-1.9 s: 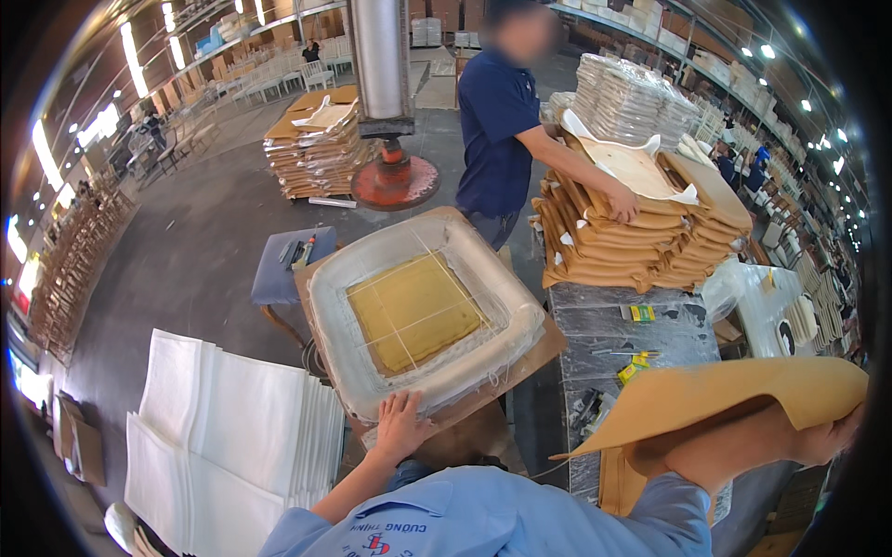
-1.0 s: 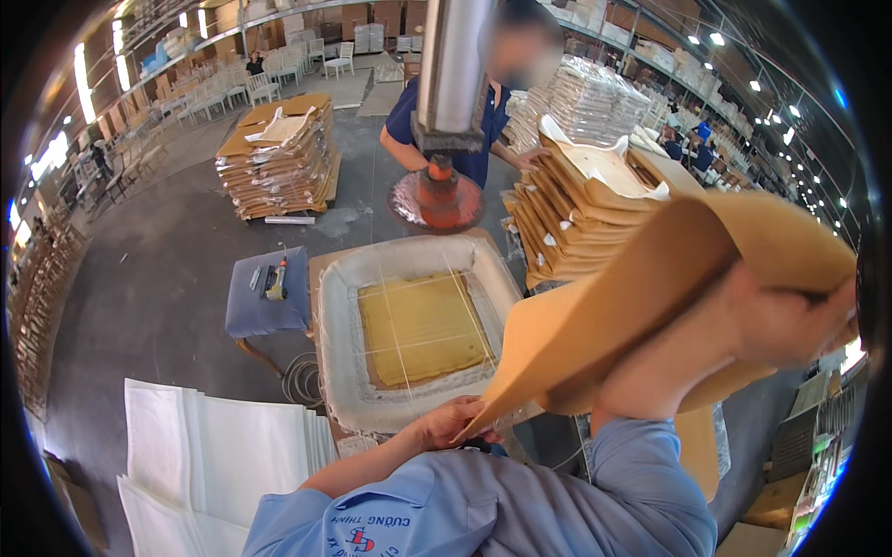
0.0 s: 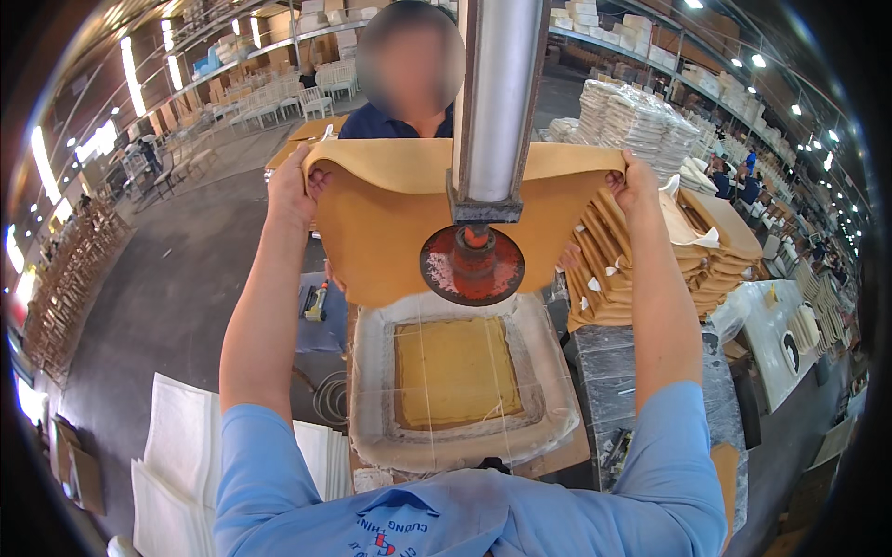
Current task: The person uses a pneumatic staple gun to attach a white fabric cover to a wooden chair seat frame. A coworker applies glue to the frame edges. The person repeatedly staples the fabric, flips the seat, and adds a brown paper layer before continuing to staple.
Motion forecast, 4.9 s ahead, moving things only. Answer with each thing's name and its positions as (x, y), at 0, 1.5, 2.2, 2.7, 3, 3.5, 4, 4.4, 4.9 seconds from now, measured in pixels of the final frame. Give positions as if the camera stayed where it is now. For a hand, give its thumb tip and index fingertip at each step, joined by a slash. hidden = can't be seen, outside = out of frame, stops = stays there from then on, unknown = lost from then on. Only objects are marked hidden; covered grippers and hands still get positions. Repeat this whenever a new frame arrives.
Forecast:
tan leather cover sheet: (425, 223) (453, 385) (454, 385) (459, 378) (460, 376) (451, 377) (475, 370) (481, 355) (488, 362)
plywood seat board with white foam padding: (286, 453) (286, 453) (286, 453) (286, 453) (286, 453) (286, 453) (286, 453) (268, 481) (266, 474)
left hand: (305, 143)/(312, 152) (337, 438)/(344, 446) (339, 437)/(345, 443) (426, 444)/(423, 422) (475, 469)/(480, 439) (480, 469)/(479, 445) (355, 538)/(329, 528) (318, 514)/(300, 495) (315, 514)/(304, 491)
right hand: (621, 146)/(613, 150) (578, 420)/(575, 426) (579, 424)/(576, 428) (580, 417)/(577, 422) (583, 412)/(590, 408) (492, 466)/(489, 453) (517, 455)/(521, 443) (517, 453)/(518, 440) (526, 453)/(526, 437)

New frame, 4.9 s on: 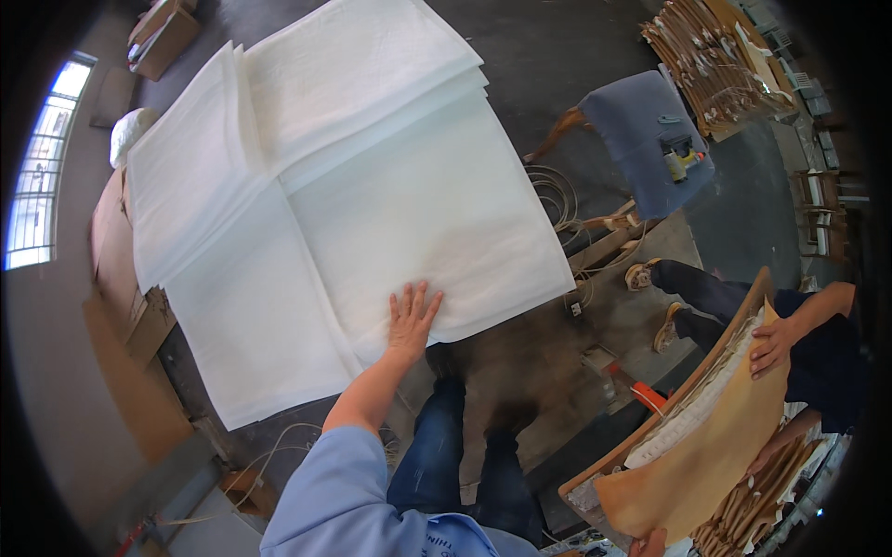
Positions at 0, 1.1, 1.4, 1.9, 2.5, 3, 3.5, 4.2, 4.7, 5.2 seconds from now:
tan leather cover sheet: (704, 446) (693, 420) stops
plywood seat board with white foam padding: (425, 223) (403, 109) (467, 30) (711, 488) (737, 483) (768, 460) (760, 470) (720, 453) (714, 446) (711, 441)
left hand: (420, 318)/(443, 287) (314, 135)/(301, 102) unknown
right hand: (637, 535)/(650, 526) (622, 528)/(636, 515) (651, 507)/(656, 504) (671, 514)/(670, 461) outside/(673, 528) outside/(723, 534) (725, 550)/(733, 521) (680, 519)/(690, 504) (682, 514)/(687, 503) (679, 509)/(682, 499)

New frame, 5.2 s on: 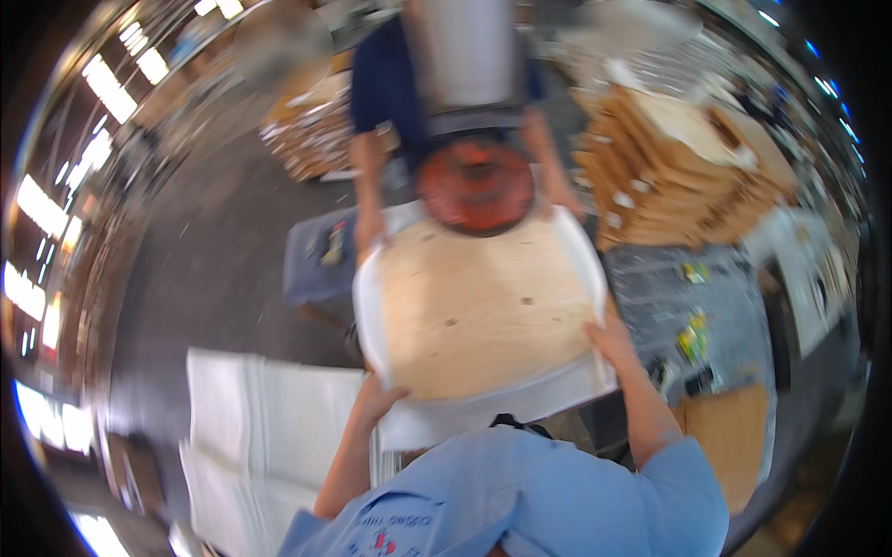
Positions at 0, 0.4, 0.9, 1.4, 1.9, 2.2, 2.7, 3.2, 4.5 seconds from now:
tan leather cover sheet: (498, 300) (498, 300) (498, 300) (498, 300) (498, 300) (373, 267) (607, 309) (604, 306) (453, 414)
left hand: (405, 391)/(399, 374) (415, 396)/(395, 379) (406, 393)/(394, 377) (405, 392)/(390, 382) (376, 383)/(378, 381) (385, 379)/(388, 378) (378, 370)/(387, 387) (378, 375)/(386, 392) (448, 368)/(445, 334)
right hand: (584, 325)/(586, 314) (590, 329)/(600, 323) (587, 333)/(599, 327) (593, 331)/(600, 327) (628, 306)/(620, 306) (614, 316)/(612, 319) (601, 314)/(603, 323) (603, 315)/(606, 326) (523, 350)/(522, 314)

